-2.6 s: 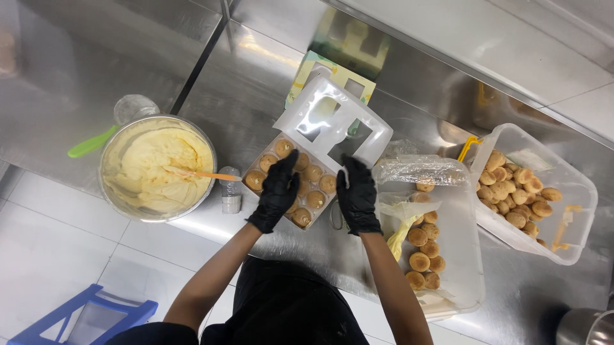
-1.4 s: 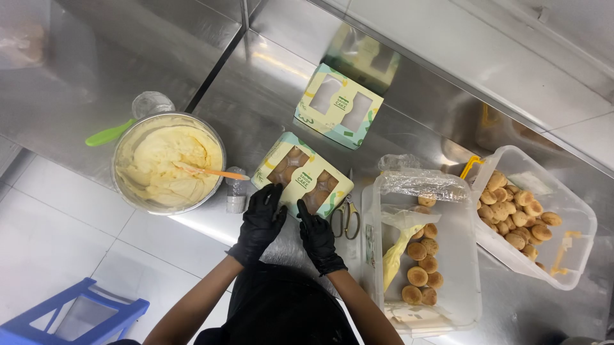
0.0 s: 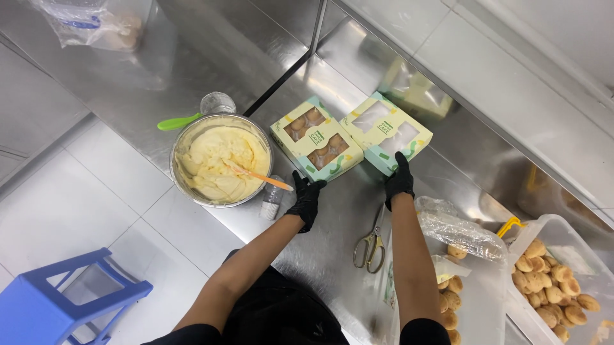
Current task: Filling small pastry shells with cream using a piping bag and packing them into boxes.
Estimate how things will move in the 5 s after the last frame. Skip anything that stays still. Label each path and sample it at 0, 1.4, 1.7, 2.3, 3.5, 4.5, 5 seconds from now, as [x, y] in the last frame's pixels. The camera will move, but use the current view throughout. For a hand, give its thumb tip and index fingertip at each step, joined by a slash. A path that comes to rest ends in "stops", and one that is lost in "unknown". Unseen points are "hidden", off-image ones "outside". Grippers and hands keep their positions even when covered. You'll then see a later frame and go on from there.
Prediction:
pastry-filled windowed cake box: [316, 140] [330, 112] stops
empty windowed cake box: [386, 131] [347, 231] [346, 231] [346, 234] [352, 295] [363, 259] [366, 256]
left hand: [324, 183]/[293, 171] [332, 253]/[338, 227] [332, 248]/[330, 219] [329, 252]/[313, 207] [305, 257]/[328, 234] [329, 229]/[341, 213] [329, 209]/[333, 203]
right hand: [398, 154]/[395, 155] [331, 267]/[382, 238] [329, 265]/[378, 241] [343, 268]/[384, 238] outside/[468, 313] [422, 288]/[420, 273] [418, 296]/[409, 275]

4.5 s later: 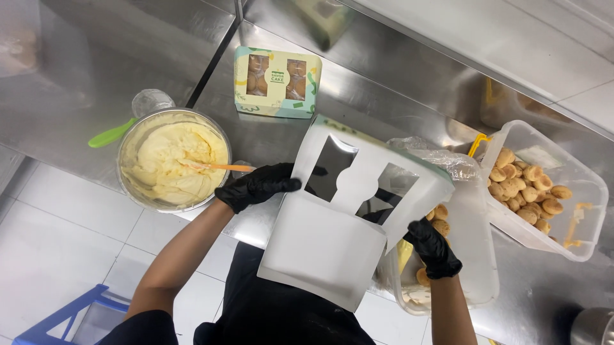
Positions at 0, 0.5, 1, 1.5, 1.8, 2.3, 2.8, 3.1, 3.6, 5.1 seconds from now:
empty windowed cake box: [343, 216] [346, 212] [338, 214] [329, 187] [303, 175] [302, 173] [302, 166] [304, 162] stops
stack of white paper liners: [241, 196] [241, 196] [241, 196] [241, 196] [241, 196] [241, 196] [237, 193] [243, 213] [289, 210] [327, 205]
clear plastic liner tube: [242, 171] [242, 171] [242, 171] [242, 171] [242, 171] [242, 171] [239, 175] [254, 195] [320, 214] [358, 218]
left hand: [301, 195]/[313, 178] [298, 177]/[303, 171] [295, 149]/[309, 157] [317, 166]/[289, 133] [311, 217]/[307, 186] [239, 203]/[227, 187] [248, 201]/[231, 185] [242, 220]/[247, 204] [285, 205]/[296, 201] [336, 214]/[336, 199]
right hand: [407, 228]/[403, 215] [404, 235]/[393, 220] [407, 187]/[379, 204] [378, 179]/[377, 174] [353, 182]/[365, 165] [340, 206]/[353, 185] [287, 238]/[286, 207] [308, 216]/[308, 195] [318, 220]/[311, 215] [357, 217]/[352, 216]

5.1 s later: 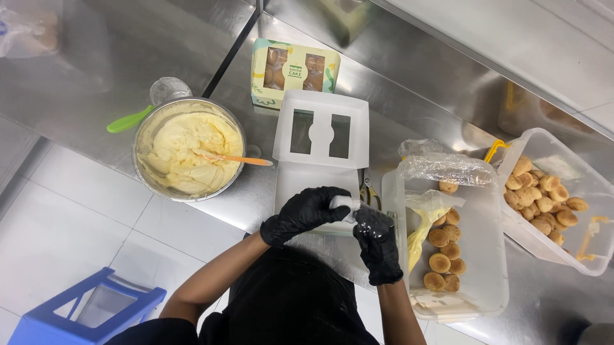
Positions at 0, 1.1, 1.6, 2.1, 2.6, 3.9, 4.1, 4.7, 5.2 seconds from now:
stack of white paper liners: [342, 206] [306, 197] [244, 226] [262, 219] [286, 219] [291, 219] [283, 212] hidden hidden
clear plastic liner tube: [370, 219] [389, 143] stops
single white paper liner: hidden hidden hidden hidden hidden hidden [295, 193] [296, 167] [290, 169]
single white paper liner: [252, 151] [252, 151] [273, 169] [292, 185] [299, 196] [306, 202] [324, 196] [314, 174] [301, 171]
left hand: [349, 215]/[349, 199] [305, 196]/[312, 186] [232, 218]/[246, 210] [258, 202]/[270, 201] [292, 203]/[298, 201] [292, 201]/[303, 204] [284, 195]/[292, 195] [303, 173]/[290, 166] [293, 183]/[282, 185]
right hand: [368, 219]/[362, 217] [331, 203]/[331, 196] [250, 164]/[252, 166] [294, 195]/[301, 193] [311, 206]/[306, 198] [314, 211]/[315, 198] [330, 201]/[331, 191] [318, 177]/[322, 175] [298, 167]/[304, 167]

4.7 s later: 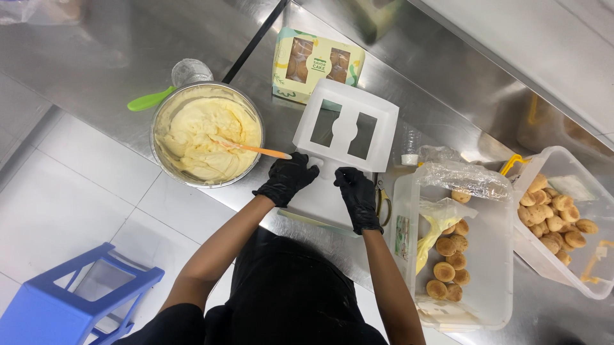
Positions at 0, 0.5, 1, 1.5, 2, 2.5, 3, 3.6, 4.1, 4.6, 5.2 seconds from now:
stack of white paper liners: hidden hidden [309, 193] [325, 198] [314, 195] [307, 191] [324, 195] [323, 198] [310, 199] [318, 200] [317, 200]
single white paper liner: [331, 172] [318, 168] [324, 171] [332, 174] stops
single white paper liner: hidden hidden hidden hidden [341, 195] [345, 176] [351, 181] stops
left hand: [318, 169]/[305, 161] [309, 179]/[296, 180] [305, 193]/[318, 174] [326, 206]/[338, 179] [308, 197]/[323, 175] [305, 191]/[307, 176] [321, 201]/[330, 182] [315, 195]/[329, 181] [305, 198]/[311, 184] [314, 203]/[320, 183] [311, 198]/[320, 185]
right hand: [334, 175]/[337, 174] [314, 164]/[319, 164] [335, 183]/[332, 181] [333, 208]/[331, 198] [351, 202]/[348, 195] [346, 177]/[350, 178] [329, 195]/[330, 192] [333, 204]/[334, 189] [363, 186]/[364, 184] [336, 196]/[336, 196] [326, 205]/[321, 192]

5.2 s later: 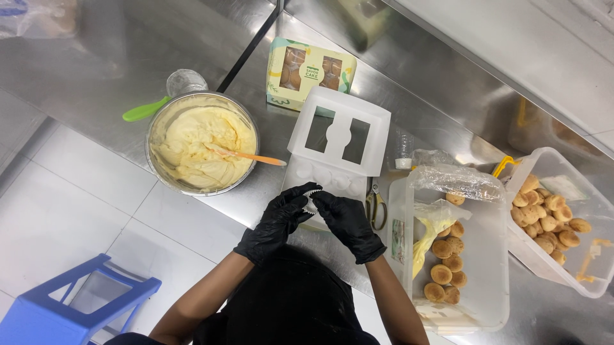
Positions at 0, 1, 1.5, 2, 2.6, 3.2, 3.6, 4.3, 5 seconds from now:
stack of white paper liners: [311, 201] [292, 225] [290, 227] [287, 228] [290, 226] stops
left hand: [304, 200]/[314, 186] [301, 210]/[303, 202] [301, 210]/[305, 204] [304, 217]/[304, 213] [299, 210]/[303, 208] [297, 209]/[304, 206] [302, 205]/[304, 211] [291, 207]/[299, 204] [299, 209]/[305, 212]
right hand: [320, 207]/[315, 193] [309, 206]/[308, 194] [315, 205]/[316, 198] [316, 212]/[315, 202] [315, 209]/[314, 202] [314, 210]/[315, 202] stops

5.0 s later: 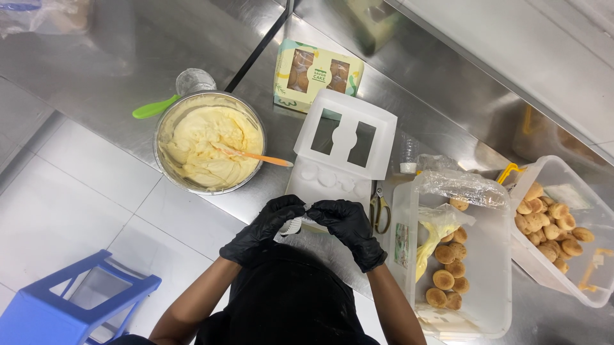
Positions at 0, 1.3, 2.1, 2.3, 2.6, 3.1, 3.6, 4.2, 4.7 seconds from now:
stack of white paper liners: [291, 225] [294, 221] [292, 227] [284, 223] [266, 219] [279, 218] [289, 199] [317, 208] [317, 210]
single white paper liner: [306, 208] [320, 201] [314, 202] [313, 203] [305, 192] stops
single white paper liner: hidden hidden hidden [299, 200] [282, 193] [297, 194] [324, 194] [335, 192] [335, 192]
left hand: [299, 210]/[305, 213] [316, 221]/[319, 201] [302, 213]/[310, 203] [291, 206]/[297, 199] [272, 199]/[275, 195] [286, 200]/[289, 196] [288, 197]/[295, 183] [321, 226]/[324, 188] [315, 220]/[323, 193]
right hand: [315, 216]/[313, 208] [321, 214]/[319, 211] [321, 213]/[321, 203] [324, 209]/[323, 199] [311, 194]/[310, 190] [309, 190]/[306, 185] [324, 196]/[330, 199] [323, 213]/[324, 205] [327, 217]/[324, 207]

